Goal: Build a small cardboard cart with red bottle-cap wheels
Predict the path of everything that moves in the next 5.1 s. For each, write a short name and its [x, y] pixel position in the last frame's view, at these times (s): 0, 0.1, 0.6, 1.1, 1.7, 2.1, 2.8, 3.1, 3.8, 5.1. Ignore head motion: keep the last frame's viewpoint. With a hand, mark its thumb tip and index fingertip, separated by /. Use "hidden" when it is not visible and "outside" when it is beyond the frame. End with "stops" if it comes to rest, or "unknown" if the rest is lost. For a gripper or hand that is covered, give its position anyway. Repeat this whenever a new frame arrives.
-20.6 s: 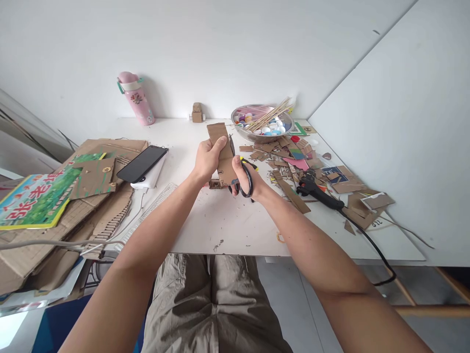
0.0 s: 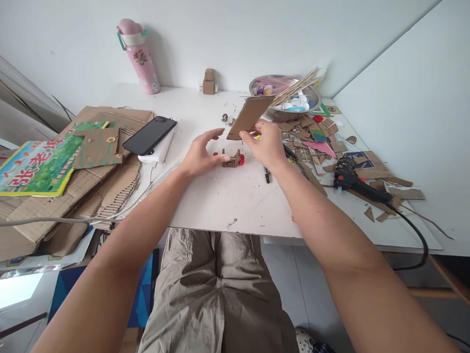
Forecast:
long brown cardboard strip: [248, 118] [249, 108] [238, 112] [239, 115] [232, 155] [237, 160] [238, 164] [237, 166] [229, 151] [237, 137]
left hand: [235, 159]/[225, 133] [231, 140]/[224, 127] [232, 136]/[219, 141] [229, 140]/[215, 143] [241, 133]/[240, 152] [249, 153]/[239, 152] [254, 143]/[221, 166] [253, 141]/[221, 164] [235, 126]/[221, 150] [221, 170]/[227, 148]
right hand: [233, 134]/[231, 131] [231, 132]/[231, 127] [225, 141]/[226, 138] [228, 140]/[229, 139] [233, 142]/[232, 149] [241, 138]/[235, 142] [235, 145]/[240, 154] [232, 149]/[240, 155] [235, 146]/[226, 130] [227, 143]/[243, 151]

